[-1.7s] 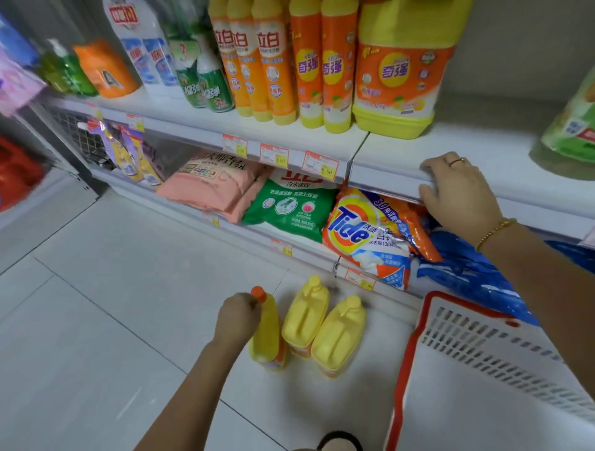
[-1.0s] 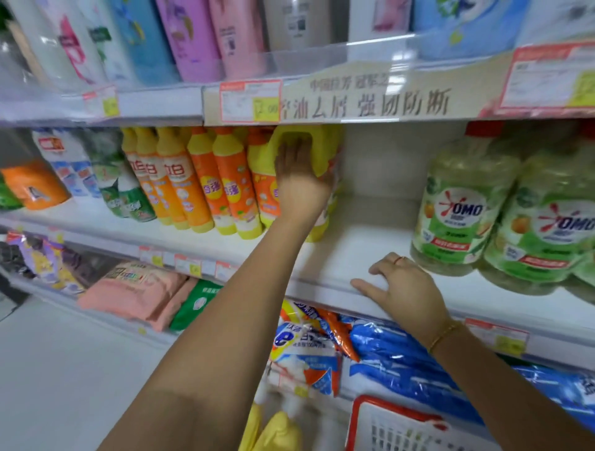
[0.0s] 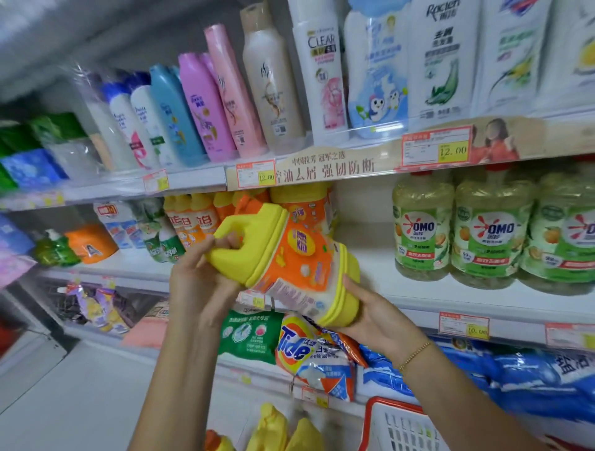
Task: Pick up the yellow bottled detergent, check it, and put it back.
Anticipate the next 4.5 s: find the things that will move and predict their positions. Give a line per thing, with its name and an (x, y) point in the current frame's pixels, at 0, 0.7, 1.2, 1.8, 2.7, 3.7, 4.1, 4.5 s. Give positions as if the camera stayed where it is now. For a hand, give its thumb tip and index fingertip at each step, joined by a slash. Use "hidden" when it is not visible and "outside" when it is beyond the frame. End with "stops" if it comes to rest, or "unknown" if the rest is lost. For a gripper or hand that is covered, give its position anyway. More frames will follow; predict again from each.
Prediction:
yellow detergent jug with orange pump: (288, 265) (283, 276) (312, 308) (324, 261) (251, 247) (239, 272) (167, 405) outside
left hand: (222, 236)/(222, 240) (188, 248)/(210, 240) (267, 244)/(294, 235) (259, 305)/(319, 314) (177, 321)/(215, 267) (198, 341)/(220, 329) (91, 410)/(105, 387) outside
right hand: (333, 277)/(318, 278) (333, 310)/(338, 277) (260, 271)/(282, 258) (361, 189)/(367, 196) (242, 213)/(271, 188) (208, 267)/(218, 193) (154, 423)/(153, 322) outside/(138, 416)

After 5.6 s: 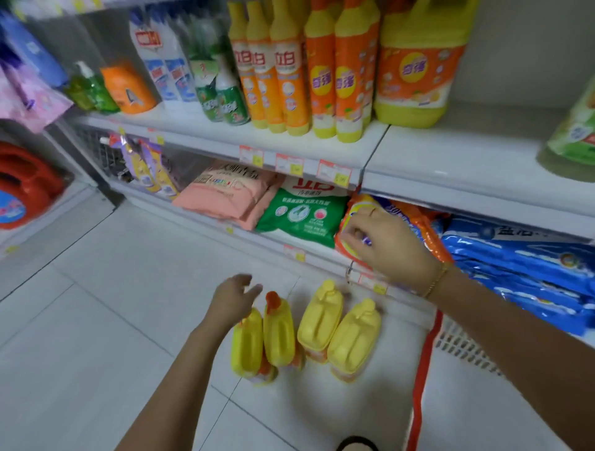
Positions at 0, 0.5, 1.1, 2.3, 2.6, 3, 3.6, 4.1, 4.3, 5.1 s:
yellow detergent jug with orange pump: (420, 63) (420, 63) (416, 65) (431, 95) (423, 149) (414, 145) (445, 130) (495, 142) (470, 166) (450, 31)
left hand: (259, 285)/(251, 281) (451, 106)/(438, 80) (473, 23)/(449, 17) outside (298, 88)/(346, 78) (278, 79)/(334, 72) outside outside (495, 120)/(388, 103) (569, 38)/(448, 14)
right hand: (340, 235)/(348, 240) (490, 169)/(487, 170) (500, 165)/(494, 172) (501, 129)/(463, 151) (552, 208)/(455, 174) (581, 215)/(474, 170) (445, 229)/(506, 113) (498, 214)/(482, 175) (590, 249)/(477, 209) (423, 180)/(580, 50)

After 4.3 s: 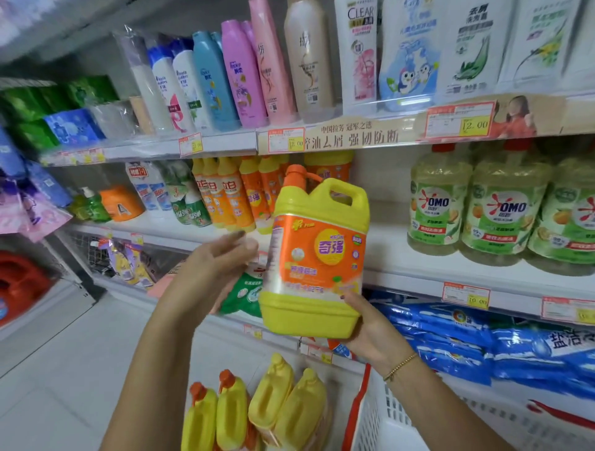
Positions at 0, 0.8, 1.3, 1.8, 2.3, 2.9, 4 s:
yellow detergent jug with orange pump: (316, 256) (273, 191) (284, 163) (238, 205) (207, 274) (109, 408) (166, 430)
left hand: (270, 244)/(255, 227) (291, 210)/(248, 199) (251, 194)/(242, 169) (224, 195)/(229, 188) (157, 222)/(164, 227) (107, 360)/(87, 383) (175, 384)/(172, 379)
right hand: (346, 304)/(320, 283) (274, 269)/(304, 211) (301, 249)/(303, 201) (289, 211)/(270, 216) (247, 319)/(245, 276) (202, 396)/(209, 388) (229, 382)/(236, 387)

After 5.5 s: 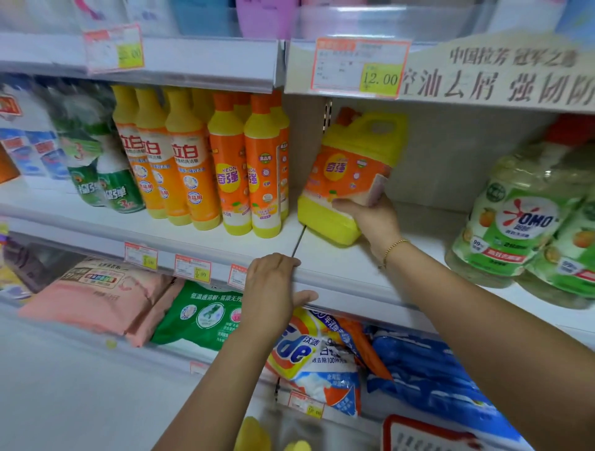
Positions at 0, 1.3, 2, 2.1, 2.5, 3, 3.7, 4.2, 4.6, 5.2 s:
yellow detergent jug with orange pump: (350, 179) (377, 279) outside (393, 450) (413, 363) (424, 377) (425, 371) (276, 366) (317, 256) (378, 211)
left hand: (319, 294)/(299, 261) (468, 436)/(321, 284) (380, 371)/(332, 276) (291, 365)/(335, 356) (374, 233)/(327, 177) unknown
right hand: (331, 200)/(350, 193) (443, 385)/(370, 305) (402, 431)/outside (394, 424)/(329, 445) outside/(381, 376) (447, 371)/(378, 337) outside/(389, 369) (426, 396)/(318, 374) (359, 383)/(353, 276) (371, 263)/(387, 222)

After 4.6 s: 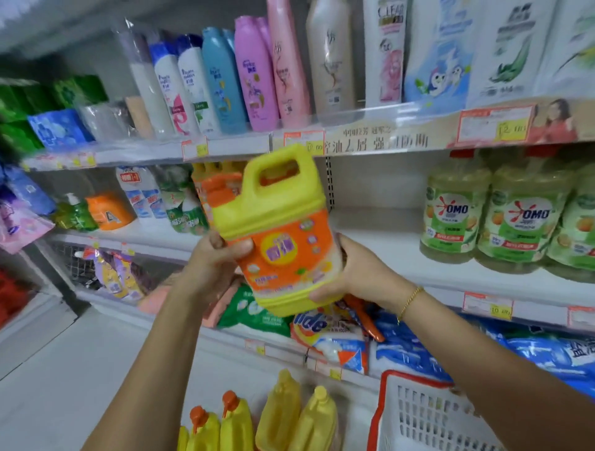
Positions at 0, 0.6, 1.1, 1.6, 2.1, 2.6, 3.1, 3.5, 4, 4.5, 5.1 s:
yellow detergent jug with orange pump: (204, 432) (204, 432) (204, 432) (204, 432) (204, 432) outside outside (160, 323) (270, 220) (320, 211) (329, 211)
yellow detergent jug with orange pump: (279, 234) (348, 216) (341, 190) (339, 182) (338, 183) (338, 183) (338, 183) (338, 183) hidden hidden hidden
yellow detergent jug with orange pump: (236, 426) (236, 426) (236, 426) (236, 426) (236, 426) (231, 445) (214, 436) (271, 279) (347, 201) (349, 200) (366, 203)
left hand: (264, 250)/(265, 228) (328, 227)/(318, 197) (311, 274)/(306, 254) (312, 273)/(305, 253) (220, 320)/(204, 347) outside (180, 435)/outside (146, 326)/(189, 311) (272, 219)/(279, 212) (321, 188)/(326, 190) (332, 187)/(324, 177)
right hand: (311, 298)/(315, 250) (353, 253)/(365, 224) (341, 217)/(358, 204) (343, 202)/(363, 200) (275, 266)/(291, 270) outside/(226, 450) (204, 410)/(212, 422) (292, 248)/(282, 256) (376, 162)/(370, 155) (344, 176)/(351, 160) (362, 225)/(373, 206)

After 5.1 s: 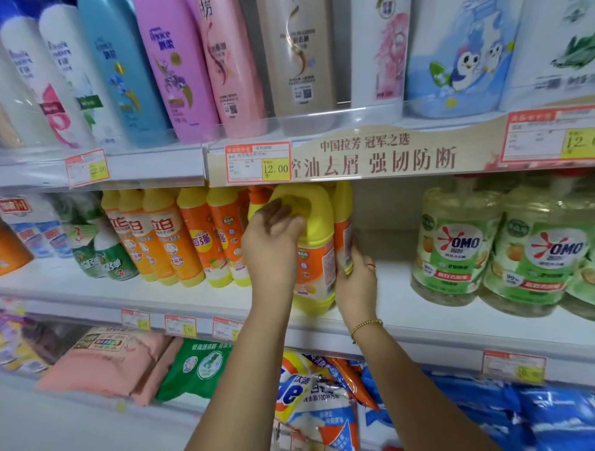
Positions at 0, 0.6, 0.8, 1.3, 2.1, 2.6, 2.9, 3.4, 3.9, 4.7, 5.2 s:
yellow detergent jug with orange pump: (299, 249) (286, 236) (283, 234) (285, 227) (299, 214) stops
yellow detergent jug with orange pump: outside outside outside outside outside outside outside (212, 393) (294, 260) (281, 256) (280, 253)
yellow detergent jug with orange pump: (342, 228) (328, 210) (328, 210) (328, 210) hidden hidden hidden hidden hidden hidden hidden
left hand: (302, 218)/(290, 203) (310, 270)/(259, 253) (308, 264)/(253, 255) (304, 265)/(252, 255) outside outside outside (202, 390)/(226, 356) (315, 226)/(315, 241) (279, 302)/(240, 264) outside
right hand: (341, 259)/(352, 233) (314, 266)/(322, 231) (318, 259)/(326, 229) (307, 265)/(315, 243) (233, 432)/(247, 438) outside outside (237, 430)/(275, 345) (315, 304)/(326, 262) (297, 285)/(313, 265) (318, 361)/(319, 345)

